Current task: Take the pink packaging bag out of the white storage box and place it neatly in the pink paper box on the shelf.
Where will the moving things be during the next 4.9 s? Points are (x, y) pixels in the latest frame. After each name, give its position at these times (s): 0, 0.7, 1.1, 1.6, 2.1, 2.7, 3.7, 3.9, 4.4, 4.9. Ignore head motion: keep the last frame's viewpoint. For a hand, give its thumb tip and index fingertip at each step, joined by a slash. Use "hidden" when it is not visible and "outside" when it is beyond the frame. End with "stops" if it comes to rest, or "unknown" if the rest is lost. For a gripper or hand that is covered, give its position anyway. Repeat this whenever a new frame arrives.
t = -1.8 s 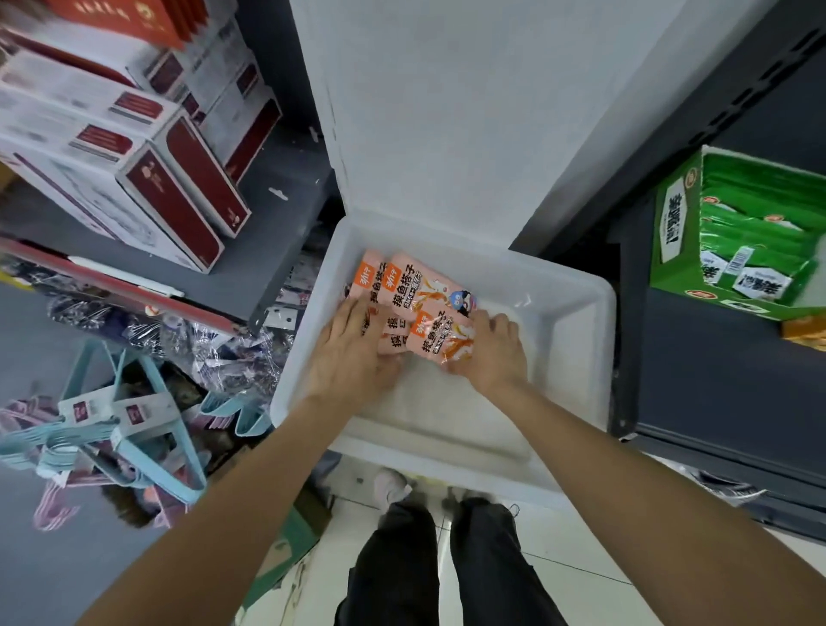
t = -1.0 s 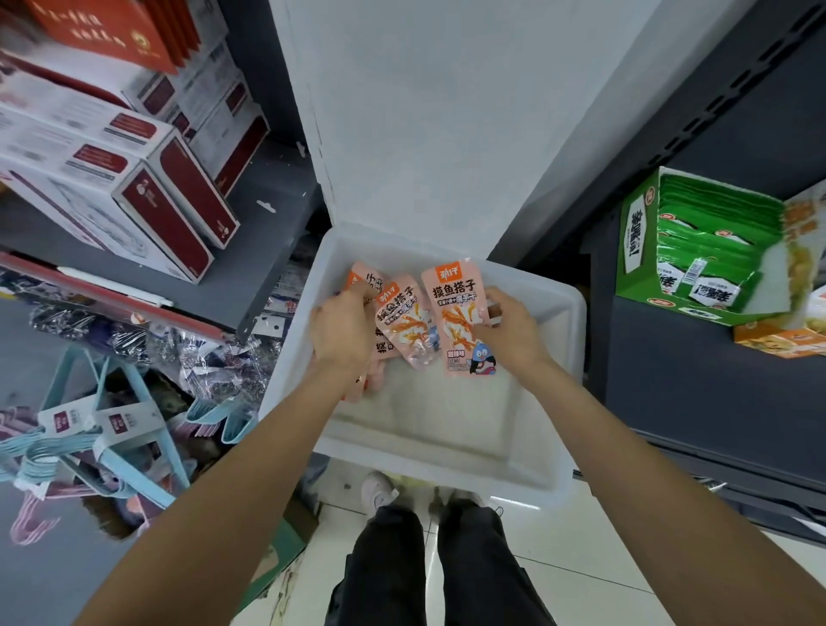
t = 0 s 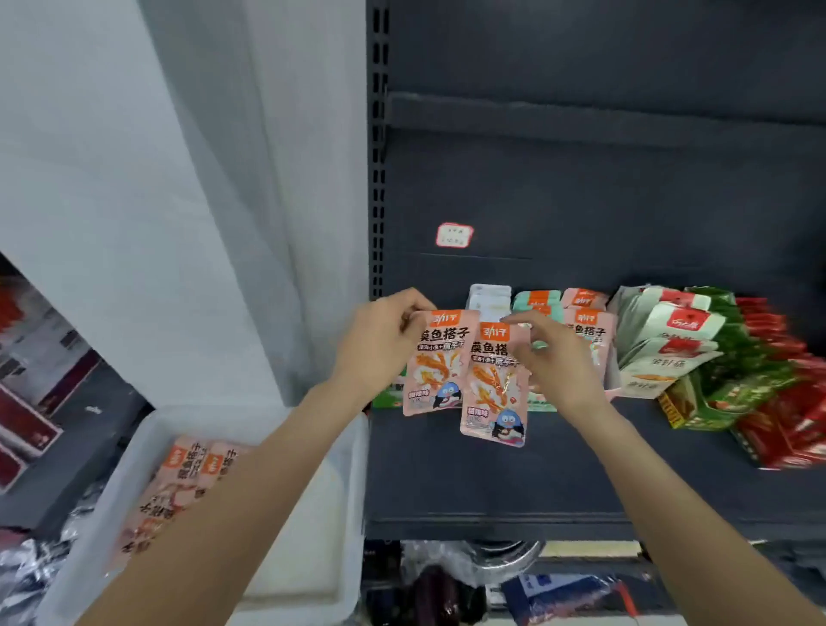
pink snack packet: (496, 383) (630, 339) (615, 342) (613, 347) hidden hidden hidden hidden hidden hidden
pink snack packet: (438, 361) (587, 320) (595, 320) (612, 315) (620, 325) (619, 353) hidden hidden hidden hidden
pink snack packet: (222, 467) (222, 467) (222, 467) (222, 467) (222, 467) (222, 467) (222, 467) (222, 467) (265, 477) (272, 504)
pink snack packet: hidden hidden hidden hidden hidden hidden (187, 459) (187, 459) (212, 465) (230, 475)
left hand: (427, 313)/(435, 316) (556, 274)/(558, 273) (565, 274)/(563, 273) (577, 272)/(578, 271) (603, 287)/(608, 290) (584, 309)/(583, 299) (192, 517)/(186, 465) (193, 513)/(185, 464) (186, 500)/(194, 475) (186, 488)/(193, 460)
right hand: (515, 338)/(502, 317) (651, 301)/(640, 296) (631, 313)/(621, 306) (644, 318)/(635, 295) (643, 332)/(650, 286) (627, 327)/(625, 289) (260, 487)/(271, 453) (238, 496)/(251, 452) (274, 491)/(278, 457) (272, 492)/(282, 467)

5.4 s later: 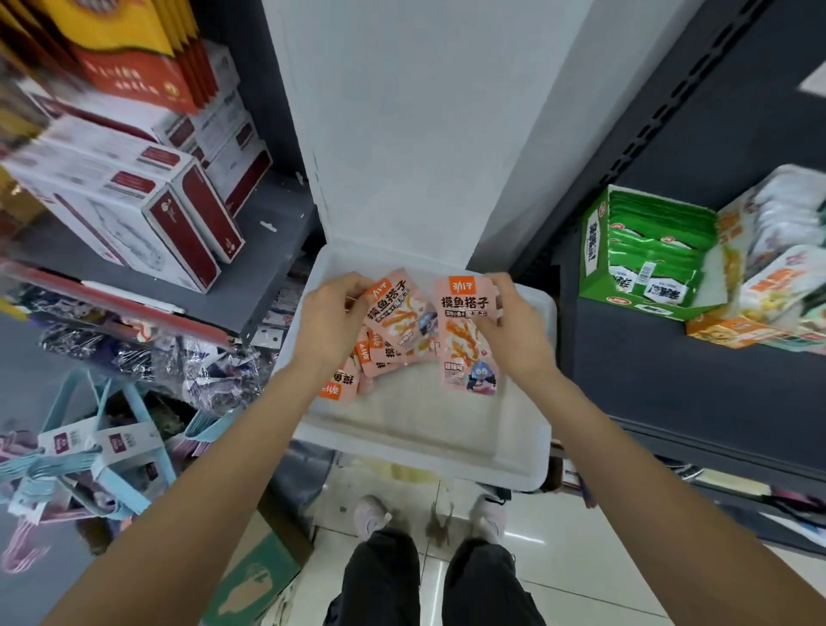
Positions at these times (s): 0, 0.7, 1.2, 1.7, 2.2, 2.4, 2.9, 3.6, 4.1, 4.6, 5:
pink snack packet: (467, 333) outside outside outside outside hidden hidden hidden hidden hidden hidden
pink snack packet: (401, 314) outside outside outside outside outside outside outside hidden hidden hidden
pink snack packet: hidden hidden (402, 338) (402, 338) (402, 338) (402, 338) (402, 338) (402, 338) (402, 338) (432, 345) (433, 362)
left hand: (366, 293)/(380, 284) outside outside outside outside outside outside (525, 327)/(506, 286) (372, 371)/(359, 326) (371, 356)/(360, 329) (366, 363)/(355, 321)
right hand: (479, 311)/(476, 283) outside outside outside outside outside outside (597, 331)/(586, 283) (410, 365)/(417, 314) (436, 355)/(433, 327) (439, 359)/(450, 335)

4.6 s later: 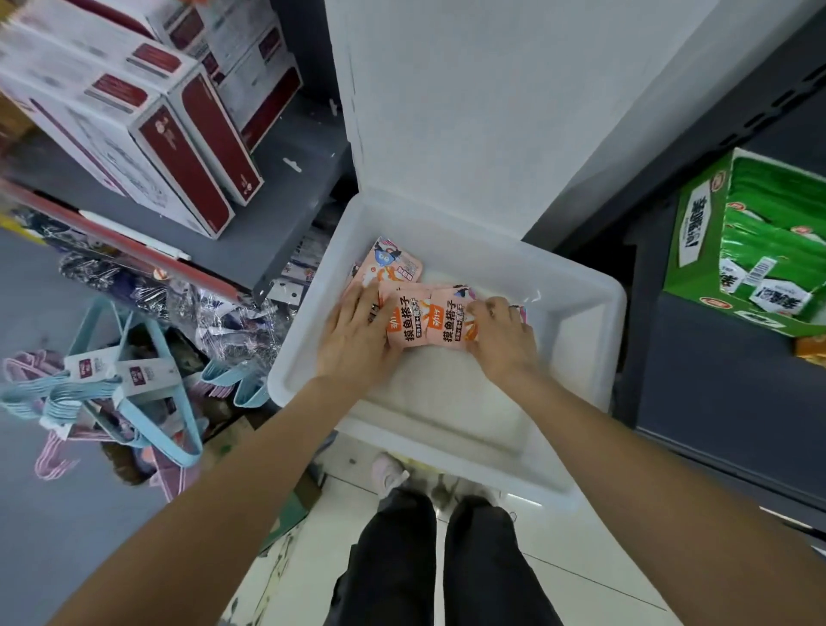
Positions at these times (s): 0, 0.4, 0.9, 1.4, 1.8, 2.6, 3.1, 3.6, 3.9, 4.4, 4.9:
pink snack packet: (467, 323) (466, 342) (521, 341) outside outside outside outside outside outside hidden hidden
pink snack packet: (409, 316) (424, 313) (442, 313) outside outside outside outside outside outside outside outside
left hand: (398, 332)/(389, 297) (392, 337)/(384, 288) (421, 275)/(427, 269) outside outside outside outside outside outside outside outside
right hand: (471, 336)/(472, 303) (474, 341)/(490, 315) (527, 319)/(524, 257) outside outside outside outside outside outside outside outside

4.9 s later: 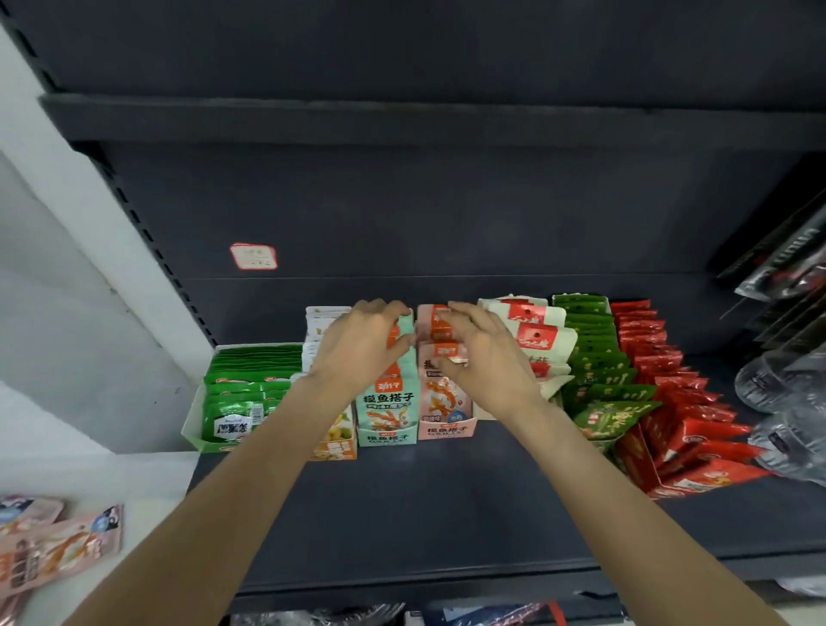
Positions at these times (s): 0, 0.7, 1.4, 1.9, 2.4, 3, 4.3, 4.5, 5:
pink snack packet: (58, 550) (58, 550) (107, 538) (107, 562) (76, 549) (61, 505) (499, 325) (501, 324) (467, 336)
pink snack packet: hidden outside outside outside outside outside (444, 351) (444, 354) (447, 400)
left hand: (412, 328)/(407, 303) (2, 545)/outside outside outside/(2, 561) outside outside (450, 301)/(460, 296) (451, 304)/(462, 299) (423, 304)/(435, 276)
right hand: (435, 352)/(436, 305) (74, 519)/(81, 478) (80, 561)/(101, 520) (103, 557)/(122, 526) (72, 530)/(82, 510) (85, 463)/(73, 449) (542, 282)/(535, 281) (545, 280)/(540, 280) (499, 296)/(492, 294)

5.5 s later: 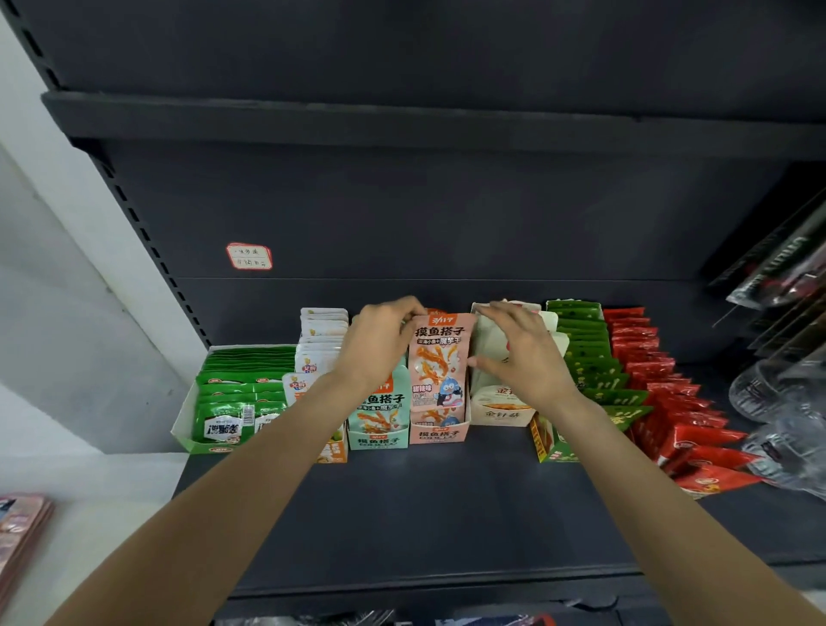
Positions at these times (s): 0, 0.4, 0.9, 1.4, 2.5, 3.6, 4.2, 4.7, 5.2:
pink snack packet: (439, 367) (442, 392) stops
pink snack packet: outside outside outside outside outside outside outside outside (46, 441)
pink snack packet: hidden hidden hidden hidden hidden outside outside outside (195, 414)
left hand: (421, 318)/(424, 312) (424, 357)/(432, 352) (407, 342)/(411, 321) (123, 434)/(129, 410) outside outside outside outside (72, 389)/(99, 379)
right hand: (470, 356)/(480, 302) (465, 355)/(476, 306) (448, 347)/(453, 304) (165, 427)/(170, 393) outside outside outside/(3, 512) outside (238, 375)/(225, 387)

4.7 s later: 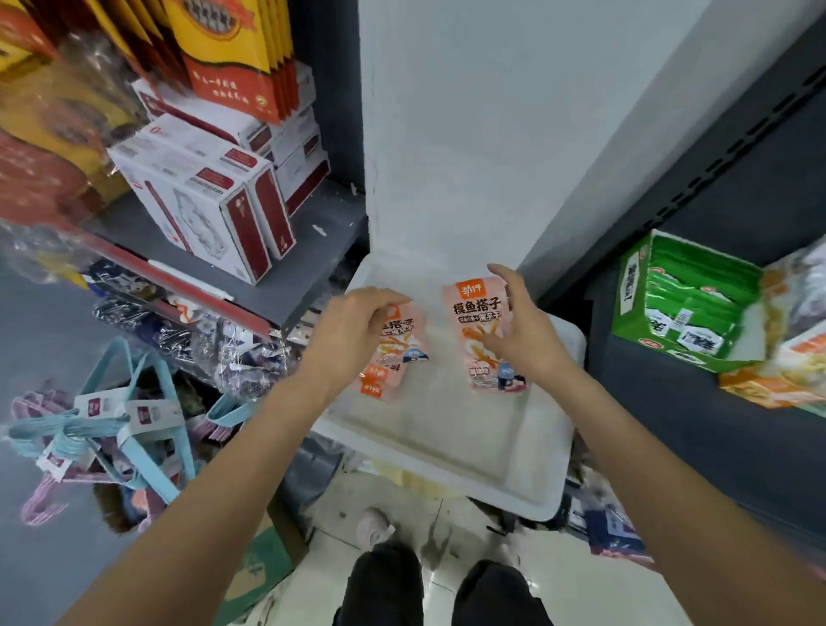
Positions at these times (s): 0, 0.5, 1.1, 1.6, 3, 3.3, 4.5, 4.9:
pink snack packet: (399, 336) outside outside outside outside stops
pink snack packet: (485, 333) outside outside outside hidden hidden hidden hidden
pink snack packet: (382, 370) (382, 370) (382, 370) (382, 370) (382, 370) (382, 370) (434, 407) (435, 344)
pink snack packet: hidden hidden hidden hidden hidden hidden (379, 338) (466, 378)
left hand: (380, 307)/(403, 297) (799, 269)/outside outside outside (658, 335)/(658, 312) (389, 362)/(364, 316) (342, 391)/(325, 331) (406, 340)/(419, 324)
right hand: (475, 335)/(485, 271) outside outside outside (780, 357)/(770, 314) (497, 356)/(499, 313) (418, 368)/(418, 364) (467, 336)/(466, 338)

